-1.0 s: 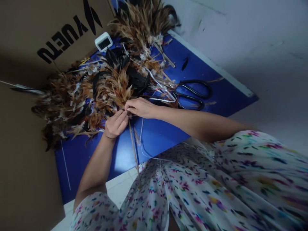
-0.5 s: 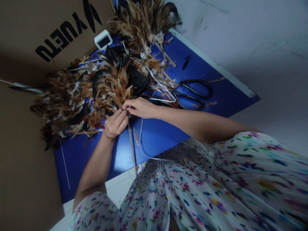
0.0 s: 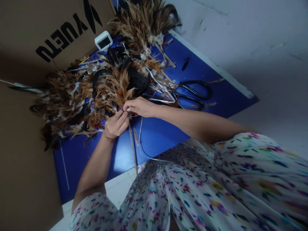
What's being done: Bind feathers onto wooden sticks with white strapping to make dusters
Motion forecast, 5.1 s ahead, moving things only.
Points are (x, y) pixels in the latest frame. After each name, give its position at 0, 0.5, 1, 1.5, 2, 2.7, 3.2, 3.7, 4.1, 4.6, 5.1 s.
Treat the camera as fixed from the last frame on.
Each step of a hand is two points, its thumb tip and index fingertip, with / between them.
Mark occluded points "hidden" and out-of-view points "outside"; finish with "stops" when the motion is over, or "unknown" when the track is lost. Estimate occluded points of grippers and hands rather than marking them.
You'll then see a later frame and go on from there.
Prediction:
white strapping strip: (141, 133) (140, 133) (140, 133) (140, 133) (140, 134) (139, 133) (140, 133) (140, 132) (138, 131) (137, 129) (137, 128)
left hand: (126, 121)/(130, 120) (126, 121)/(130, 120) (126, 120)/(131, 120) (126, 121)/(130, 120) (126, 121)/(130, 120) (125, 118)/(127, 118) (124, 114)/(122, 116) (125, 113)/(124, 112) (124, 111)/(120, 112) (126, 112)/(121, 113) (128, 112)/(122, 113)
right hand: (128, 109)/(124, 112) (129, 110)/(126, 110) (129, 110)/(123, 110) (128, 110)/(126, 112) (128, 110)/(127, 112) (129, 110)/(127, 111) (132, 110)/(130, 110) stops

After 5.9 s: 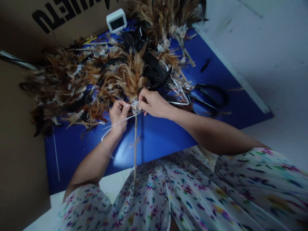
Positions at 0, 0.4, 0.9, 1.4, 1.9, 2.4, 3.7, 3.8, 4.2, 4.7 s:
feather duster on wooden stick: (134, 91) (134, 88) (133, 90) (134, 90) (135, 91) (134, 91) (101, 75) (97, 73) (81, 65) (69, 47)
white strapping strip: (126, 119) (119, 110) (120, 115) (126, 121) (125, 117) (131, 120) (133, 117) (135, 114) (134, 103) (131, 99)
left hand: (132, 103)/(126, 106) (129, 101)/(124, 104) (127, 99)/(122, 103) (128, 100)/(123, 103) (133, 103)/(125, 104) (129, 108)/(124, 103) (118, 106)/(109, 101) (114, 104)/(106, 101) (95, 91)/(93, 96) (88, 75)/(93, 87)
right hand: (139, 104)/(140, 103) (140, 102)/(141, 102) (140, 104)/(138, 103) (140, 105)/(139, 105) (142, 104)/(139, 105) (143, 116)/(142, 110) (173, 107)/(164, 99) (202, 93)/(192, 87) (224, 96)/(218, 93) (205, 100)/(201, 86)

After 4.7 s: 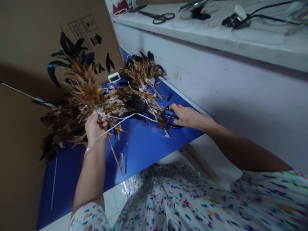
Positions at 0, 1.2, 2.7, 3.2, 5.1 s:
feather duster on wooden stick: (90, 96) (108, 100) (116, 102) (112, 101) (54, 88)
large black-handled scissors: (168, 116) (144, 113) (144, 119) (148, 117) (167, 103)
white strapping strip: (123, 120) (125, 130) (127, 133) (127, 142) (127, 142)
bunch of black feathers: (137, 106) (137, 106) (137, 106) (137, 106) (126, 103)
left hand: (98, 108)/(99, 114) (112, 113)/(112, 117) (120, 116)/(117, 120) (115, 113)/(114, 117) (66, 112)/(70, 113)
right hand: (175, 119)/(171, 110) (149, 122)/(146, 110) (145, 124)/(142, 115) (150, 125)/(146, 114) (134, 120)/(134, 110)

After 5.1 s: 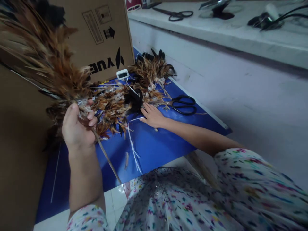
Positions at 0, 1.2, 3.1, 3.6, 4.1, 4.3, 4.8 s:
feather duster on wooden stick: (65, 77) (87, 85) (121, 95) (116, 98) (123, 90) (125, 91) (127, 96)
white strapping strip: (130, 132) (109, 119) (130, 125) stops
bunch of black feathers: (134, 101) (120, 87) hidden hidden hidden hidden hidden
left hand: (75, 104)/(79, 106) (94, 103)/(93, 106) (115, 206)/(135, 197) unknown
right hand: (140, 119)/(141, 109) (121, 151)/(113, 146) (131, 128)/(132, 126) (131, 132)/(131, 129) (135, 126)/(135, 124) (139, 128)/(138, 125) (137, 132)/(138, 129)

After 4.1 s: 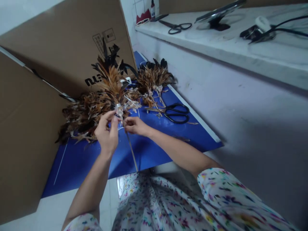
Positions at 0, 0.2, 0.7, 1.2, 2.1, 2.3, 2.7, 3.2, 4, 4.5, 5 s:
feather duster on wooden stick: (116, 98) (118, 99) (119, 102) (120, 103) (118, 105) (117, 106) (117, 102) (119, 99) (118, 101) (118, 99) (115, 102)
small tuft of brown feathers: hidden hidden hidden hidden hidden hidden hidden hidden (110, 130) (103, 127) (112, 111)
left hand: (115, 118)/(114, 110) (121, 121)/(123, 120) (124, 125)/(125, 123) (70, 135)/(71, 134) (76, 126)/(74, 124) (83, 120)/(79, 117) (98, 124)/(100, 120) (103, 117)/(108, 115) (116, 140)/(111, 141) (107, 130)/(103, 132) (118, 114)/(114, 117)
right hand: (124, 129)/(125, 127) (128, 131)/(127, 129) (126, 134)/(127, 132) (127, 134)/(129, 132) (128, 135)/(130, 133) (128, 135)/(129, 133) (128, 131)/(130, 129) (129, 129)/(131, 127) (130, 129)/(131, 127) (129, 129)/(130, 127) (128, 132)/(129, 129)

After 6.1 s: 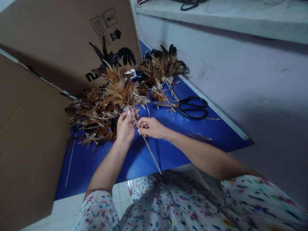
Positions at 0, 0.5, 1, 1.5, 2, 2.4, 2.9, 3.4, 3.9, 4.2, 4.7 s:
feather duster on wooden stick: (123, 96) (125, 97) (122, 101) (117, 104) (119, 106) (122, 107) (125, 107) (125, 107) (127, 107) (129, 108) (131, 108)
small tuft of tan feathers: hidden hidden hidden (155, 92) (150, 95) (154, 115) (156, 121) (146, 109) (142, 106) (135, 113) (134, 116)
left hand: (132, 111)/(129, 113) (133, 111)/(132, 112) (130, 113)/(130, 112) (124, 118)/(124, 120) (126, 119)/(126, 120) (128, 119)/(128, 120) (130, 119)/(130, 120) (130, 120)/(130, 121) (132, 120)/(132, 121) (133, 121)/(131, 124) (135, 123)/(133, 126)
right hand: (138, 132)/(139, 129) (138, 132)/(139, 129) (135, 135)/(138, 133) (154, 96)/(158, 94) (154, 97)/(153, 97) (160, 115)/(156, 115) (149, 118)/(151, 117) (144, 115)/(145, 113) (146, 111)/(145, 111) (138, 124)/(138, 125) (133, 132)/(136, 126)

